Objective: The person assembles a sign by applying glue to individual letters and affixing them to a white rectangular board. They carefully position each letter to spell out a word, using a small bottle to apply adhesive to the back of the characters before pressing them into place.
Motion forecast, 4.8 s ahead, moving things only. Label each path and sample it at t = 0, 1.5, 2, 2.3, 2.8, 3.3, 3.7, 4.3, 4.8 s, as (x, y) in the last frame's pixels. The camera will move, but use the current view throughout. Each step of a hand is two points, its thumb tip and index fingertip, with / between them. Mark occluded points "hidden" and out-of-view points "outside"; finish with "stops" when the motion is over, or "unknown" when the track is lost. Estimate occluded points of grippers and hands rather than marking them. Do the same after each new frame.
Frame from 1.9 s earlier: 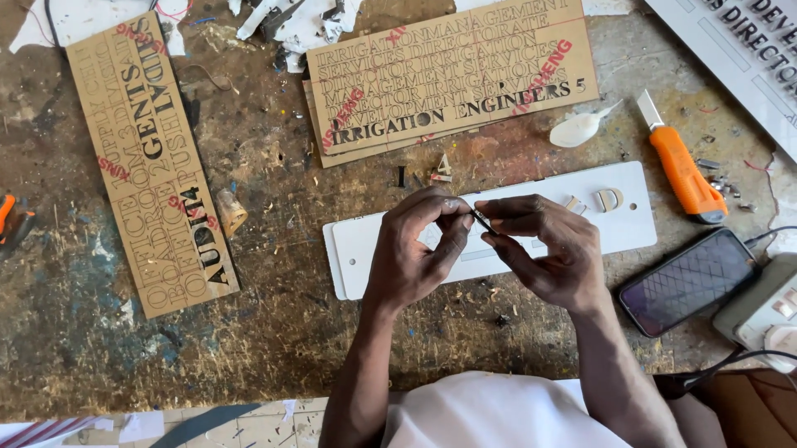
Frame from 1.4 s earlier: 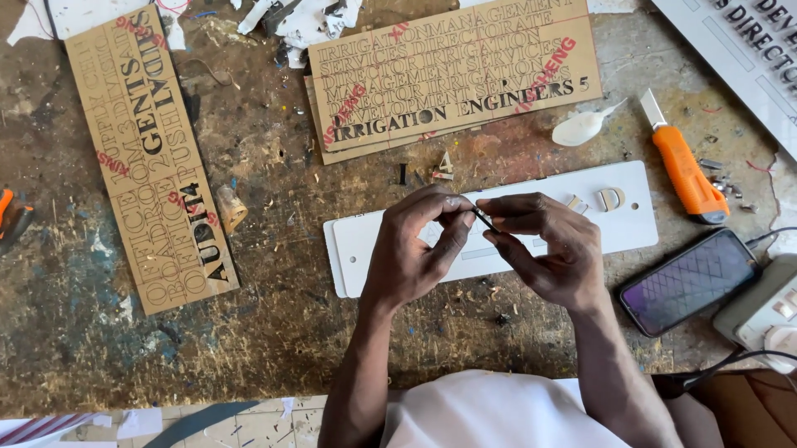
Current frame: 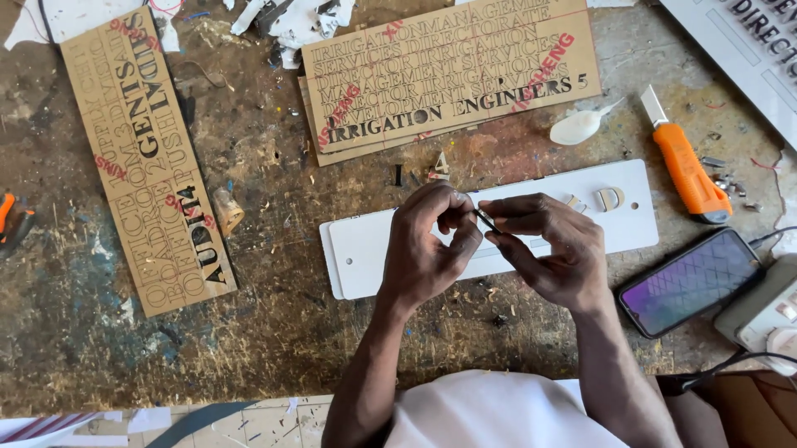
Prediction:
black letter A: (486, 220) (502, 215) (510, 205) (498, 203) (488, 200) (474, 205) (468, 207) (476, 208) (475, 228)
left hand: (470, 217)/(471, 224) (472, 224)/(474, 229) (322, 157)/(327, 163) (258, 173)/(259, 164) (291, 172)/(259, 124) (372, 163)/(366, 137) (439, 216)/(446, 188) (473, 236)/(471, 190) (472, 246)/(475, 218)
right hand: (490, 230)/(497, 231) (500, 228)/(512, 220) (521, 214)/(529, 208) (507, 205)/(512, 192) (491, 204)/(495, 176) (479, 211)/(483, 181) (473, 209)/(476, 173) (486, 210)/(493, 168) (481, 229)/(487, 184)

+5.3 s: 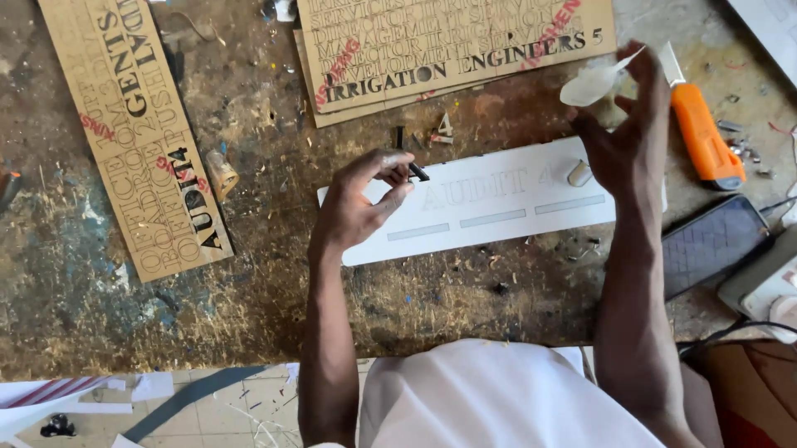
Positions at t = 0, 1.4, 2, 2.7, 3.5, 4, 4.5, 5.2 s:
black letter A: (417, 173) (411, 182) stops
small white glue bottle: (590, 86) (508, 194) (505, 196) (504, 197) (505, 195) (504, 194) (508, 192) (509, 189)
left hand: (410, 188)/(411, 160) (406, 197)/(407, 169) (406, 202)/(403, 186) stops
right hand: (571, 115)/(628, 45) (500, 201)/(515, 186) (496, 204)/(511, 188) (491, 204)/(508, 187) (494, 205)/(511, 188) (492, 202)/(511, 187) (496, 200)/(515, 183) (497, 198)/(516, 181)

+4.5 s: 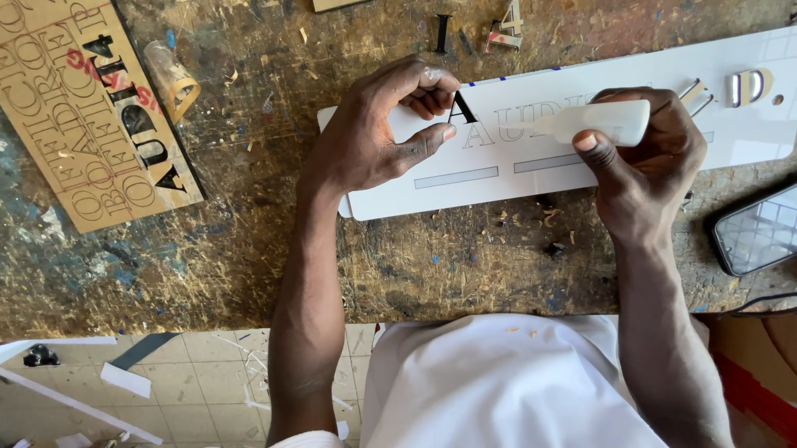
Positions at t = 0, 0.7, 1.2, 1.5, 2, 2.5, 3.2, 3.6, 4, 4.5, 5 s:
small white glue bottle: (603, 124) (607, 121) (606, 121) (610, 122) (615, 127) (619, 129) (607, 128) (604, 129) (664, 117) (644, 113) (616, 141)
left hand: (450, 127)/(453, 107) (453, 128)/(453, 106) (451, 127)/(452, 106) (452, 128)/(453, 106) (451, 128)/(450, 109) (454, 127)/(453, 107) (452, 126)/(452, 107) (451, 127)/(452, 106) (453, 130)/(457, 92) (454, 136)/(460, 101) (454, 138)/(458, 105)
right hand: (584, 136)/(610, 112) (588, 133)/(614, 108) (586, 134)/(612, 108) (590, 133)/(617, 113) (596, 132)/(621, 117) (604, 132)/(626, 117) (587, 135)/(615, 121) (585, 139)/(612, 127) (653, 133)/(674, 102) (612, 143)/(667, 88) (592, 157)/(621, 133)

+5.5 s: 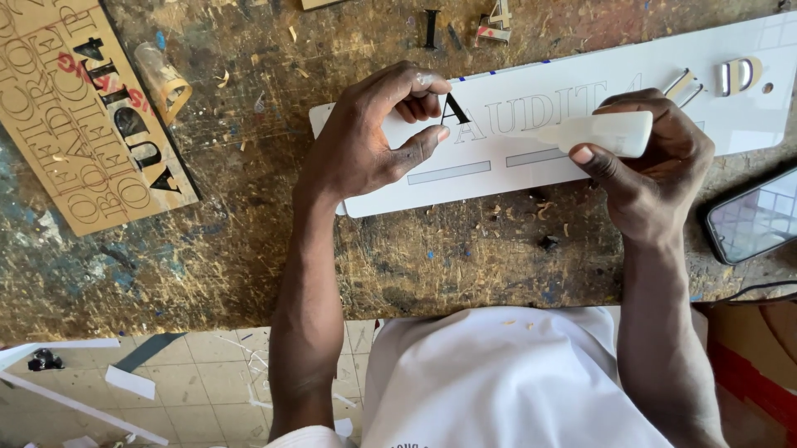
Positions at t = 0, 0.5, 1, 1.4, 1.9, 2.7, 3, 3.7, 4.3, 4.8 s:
black letter A: (453, 109) (453, 109) (470, 126) (471, 126) (475, 130) (471, 128) stops
small white glue bottle: (604, 134) (609, 134) (646, 42) outside stops
left hand: (443, 131)/(446, 98) (443, 131)/(447, 98) (461, 144)/(460, 113) (462, 146)/(461, 113) (467, 152)/(462, 112) (465, 128)/(467, 106) (465, 130)/(465, 106) (465, 129)/(464, 111) stops
right hand: (577, 148)/(607, 127) (581, 149)/(610, 126) (615, 71)/(643, 19) (692, 23)/(722, 23) (491, 142)/(496, 134) (487, 139)/(489, 135) stops

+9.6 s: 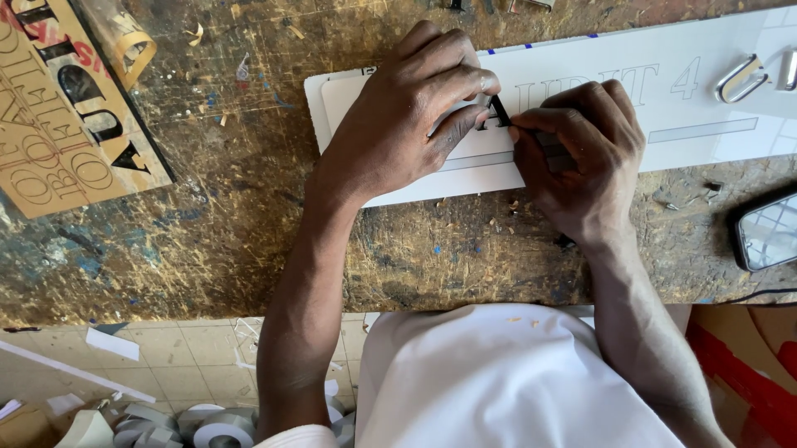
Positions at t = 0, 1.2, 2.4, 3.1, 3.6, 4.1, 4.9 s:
left hand: (496, 109)/(489, 96) (494, 109)/(489, 94) (499, 122)/(490, 101) (491, 116)/(477, 117) (493, 119)/(473, 122) (452, 121)/(473, 123) (448, 121)/(482, 120)
right hand: (515, 124)/(517, 121) (513, 125)/(517, 120) (516, 126)/(522, 123) (538, 142)/(507, 127) (535, 141)/(509, 134) (532, 145)/(519, 130) (568, 179)/(581, 179)

